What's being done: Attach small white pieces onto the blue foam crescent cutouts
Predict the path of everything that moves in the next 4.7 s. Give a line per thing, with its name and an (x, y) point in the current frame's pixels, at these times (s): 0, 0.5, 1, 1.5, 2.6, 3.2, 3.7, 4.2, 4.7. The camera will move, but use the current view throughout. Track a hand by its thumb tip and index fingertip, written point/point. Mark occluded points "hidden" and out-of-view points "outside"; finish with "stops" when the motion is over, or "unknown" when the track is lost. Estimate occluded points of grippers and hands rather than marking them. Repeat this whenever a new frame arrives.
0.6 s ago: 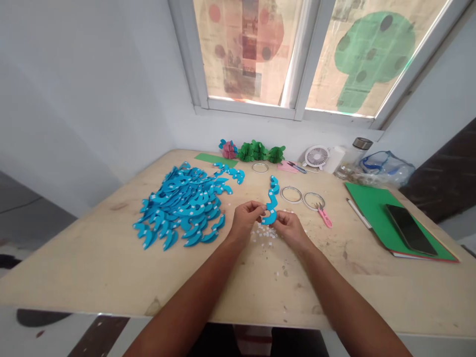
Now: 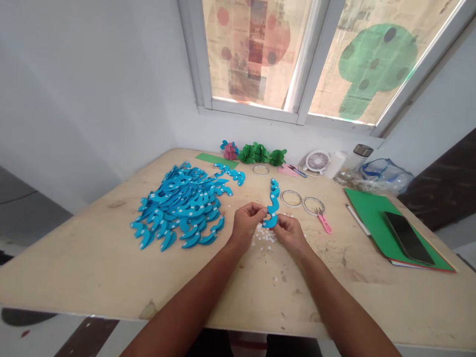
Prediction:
left hand: (267, 210)/(266, 214) (269, 211)/(267, 213) (267, 212)/(268, 214) (267, 212)/(267, 214) (265, 213)/(267, 215) (268, 213)/(270, 209) (269, 213)/(273, 209) (271, 214)/(273, 202) (273, 217)/(274, 210)
right hand: (269, 224)/(273, 231) (272, 224)/(274, 232) (270, 224)/(271, 230) (269, 224)/(273, 232) (277, 217)/(271, 219) (277, 217)/(274, 225) stops

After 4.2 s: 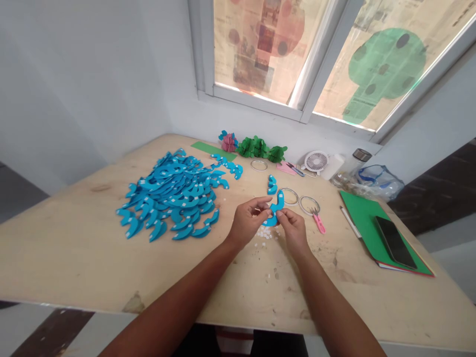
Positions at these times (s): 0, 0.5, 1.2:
left hand: (270, 212)/(273, 200) (272, 215)/(273, 207) (271, 216)/(274, 212)

